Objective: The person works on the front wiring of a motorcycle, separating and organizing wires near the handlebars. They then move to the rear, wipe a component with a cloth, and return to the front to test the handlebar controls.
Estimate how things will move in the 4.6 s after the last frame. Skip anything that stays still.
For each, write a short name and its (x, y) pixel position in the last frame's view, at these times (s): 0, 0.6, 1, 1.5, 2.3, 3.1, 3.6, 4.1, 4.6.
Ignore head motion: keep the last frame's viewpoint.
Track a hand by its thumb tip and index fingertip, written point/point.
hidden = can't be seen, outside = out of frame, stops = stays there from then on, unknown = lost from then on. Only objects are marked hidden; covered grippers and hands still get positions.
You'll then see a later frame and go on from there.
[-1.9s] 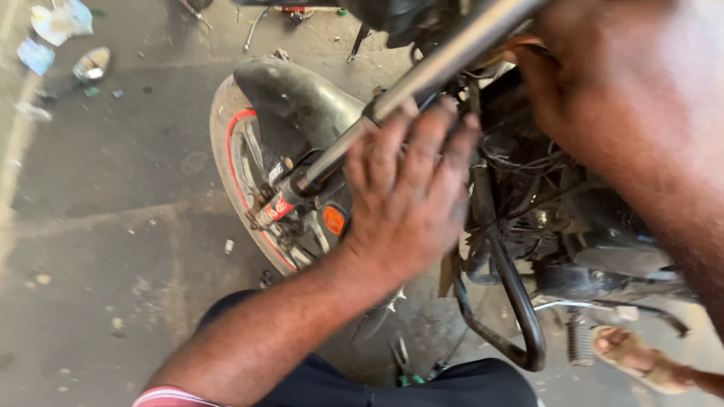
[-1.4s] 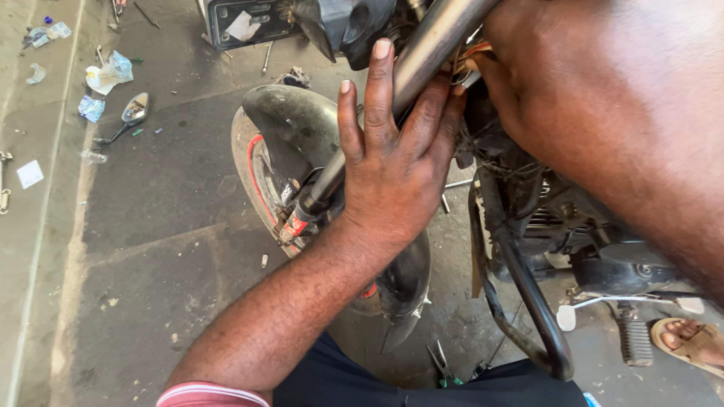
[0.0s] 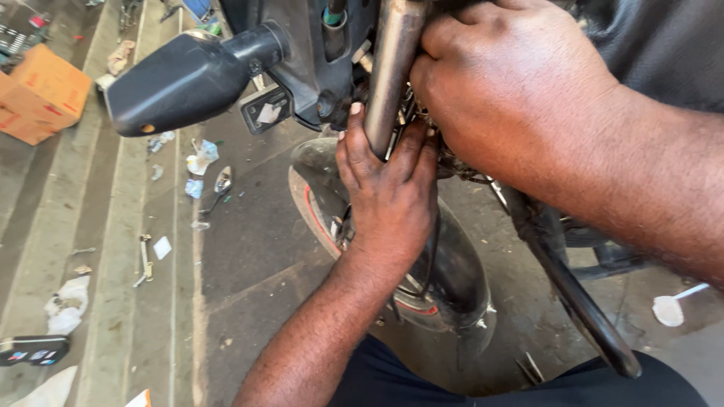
multicolored wire bundle: hidden hidden (424, 102) (419, 99) (424, 92) (465, 88) (490, 85) (487, 121) (490, 129)
left hand: (430, 164)/(430, 137) (439, 162)/(436, 139) (431, 162)/(427, 155) (431, 169)/(432, 152) (426, 171)/(422, 162) (451, 175)/(445, 161) (436, 175)/(417, 151) (438, 138)/(434, 141) (439, 151)/(425, 142)
right hand: (454, 102)/(457, 88) (454, 89)/(457, 75) (467, 93)/(467, 76) (461, 85)/(463, 75) (419, 78)/(442, 55) (450, 86)/(455, 62) (498, 105)/(478, 74) (474, 155)/(460, 124) outside

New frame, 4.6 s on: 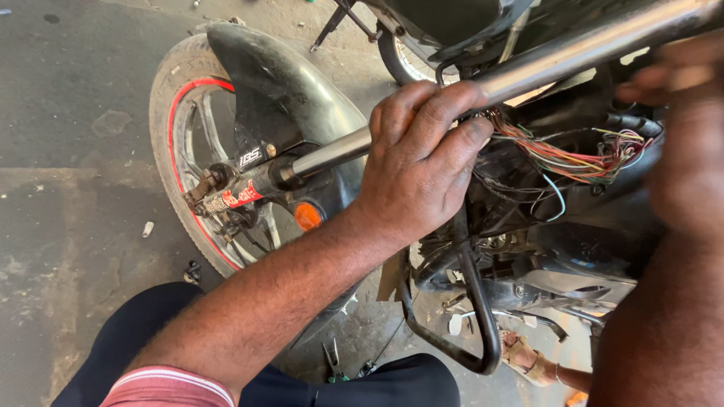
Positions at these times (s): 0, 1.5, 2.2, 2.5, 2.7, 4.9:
multicolored wire bundle: (560, 156) (571, 122) (585, 109) (582, 109) (598, 136) (587, 117)
black wire bunch with blue lead: (515, 190) (538, 174) (547, 158) (534, 160) (574, 166) hidden
left hand: (483, 146)/(485, 131) (504, 183)/(498, 170) (503, 165)/(499, 165) (491, 155)/(489, 153) (530, 172)/(523, 142) (564, 142)/(618, 112)
right hand: (691, 71)/(662, 67) (570, 146)/(584, 92) (578, 125)/(584, 82) (576, 126)/(581, 83) (627, 125)/(629, 75) unknown

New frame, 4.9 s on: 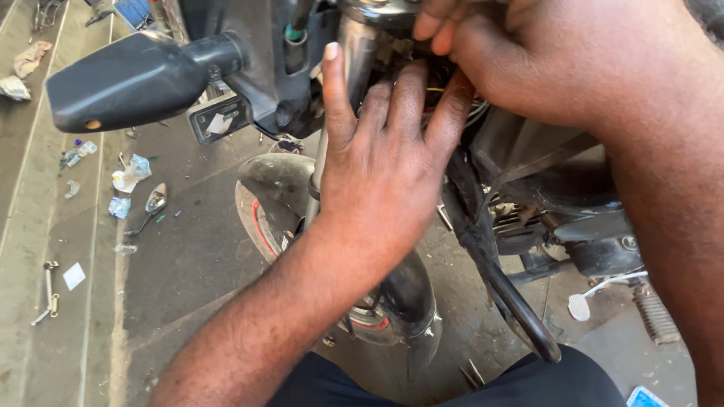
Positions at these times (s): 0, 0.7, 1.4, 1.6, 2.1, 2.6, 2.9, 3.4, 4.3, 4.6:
multicolored wire bundle: (436, 99) (471, 92) (473, 132) (466, 130) (464, 137) (456, 125) (429, 121) (432, 139) (410, 123) (410, 120)
left hand: (428, 132)/(448, 83) (414, 111)/(427, 93) (448, 175)/(456, 145) (456, 219)/(457, 157) (445, 187)/(443, 177) (437, 155)/(424, 143) (410, 138)/(402, 121) (415, 155)/(398, 128) (423, 180)/(408, 172) (397, 171)/(390, 164)

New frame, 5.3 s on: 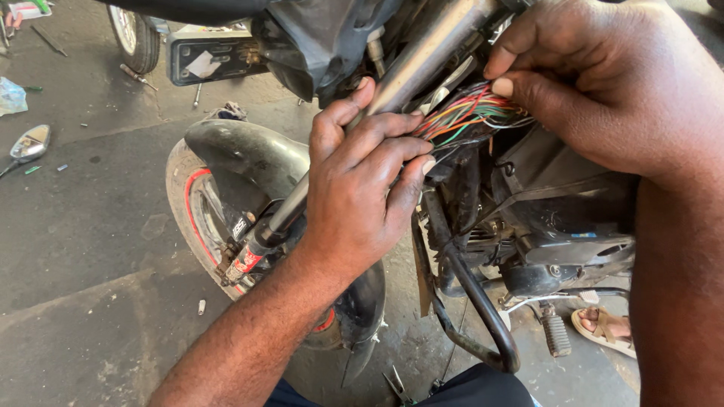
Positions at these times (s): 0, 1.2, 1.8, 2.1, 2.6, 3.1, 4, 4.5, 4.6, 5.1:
multicolored wire bundle: (466, 112) (461, 112) (461, 114) (461, 113) (472, 113) (486, 110) (457, 115) stops
black wire bunch with blue lead: (452, 147) (446, 161) (448, 164) (432, 168) (422, 176) (434, 173) (448, 162) (444, 164) (445, 165) (446, 171)
left hand: (427, 166)/(422, 149) (422, 194)/(420, 194) (422, 193)/(427, 159) (407, 197)/(402, 171) (387, 213)/(375, 179) (416, 196)/(416, 193) (404, 170)/(407, 161) (398, 179)/(416, 168) (395, 182)/(422, 164) (427, 202)/(430, 186)
right hand: (511, 87)/(499, 77) (509, 82)/(498, 86) (508, 84)/(494, 87) (512, 75)/(495, 83) (528, 80)/(529, 75) (539, 70)/(544, 66) (504, 98)/(495, 87) (503, 87)/(489, 81) (504, 86)/(491, 77) (504, 90)/(487, 82)

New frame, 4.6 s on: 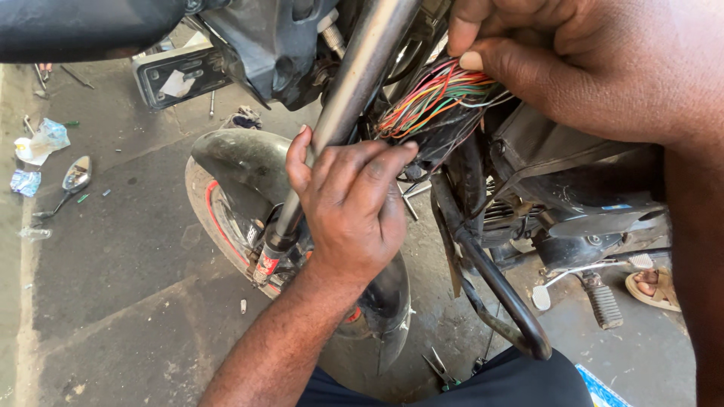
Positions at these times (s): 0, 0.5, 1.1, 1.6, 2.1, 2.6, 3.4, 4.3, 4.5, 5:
multicolored wire bundle: (432, 96) (434, 96) (437, 98) (437, 90) (427, 100) (417, 111) (406, 133) (422, 169) (431, 166) (441, 159)
black wire bunch with blue lead: (428, 153) (429, 159) (441, 152) (442, 138) (435, 140) (436, 152) (453, 157) (461, 180) stops
left hand: (384, 176)/(407, 153) (420, 193)/(420, 176) (439, 188)/(427, 162) (417, 160)/(413, 146) (396, 160)/(403, 126) (407, 165)/(382, 141) (429, 196)/(426, 169) (477, 240)/(438, 203) (491, 257)/(437, 206) (473, 246)/(444, 207)

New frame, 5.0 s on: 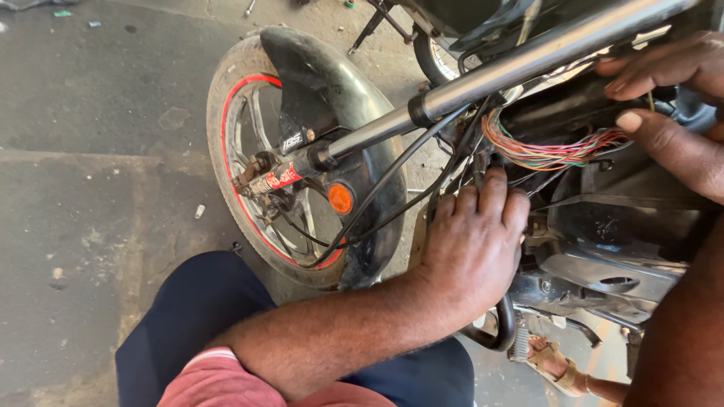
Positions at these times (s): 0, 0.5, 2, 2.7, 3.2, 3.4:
black wire bunch with blue lead: (529, 181) (521, 186) (513, 185) (517, 184) (524, 196) (524, 196)
left hand: (515, 235)/(512, 194) (485, 208)/(495, 181) (486, 201)/(487, 171) (474, 213)/(491, 182) (510, 272)/(506, 206) (500, 298)/(502, 236)
right hand: (622, 116)/(629, 87) (627, 121)/(631, 91) (595, 214)/(540, 150) (619, 152)/(604, 109) (570, 184)/(568, 110) (559, 161)/(565, 111)

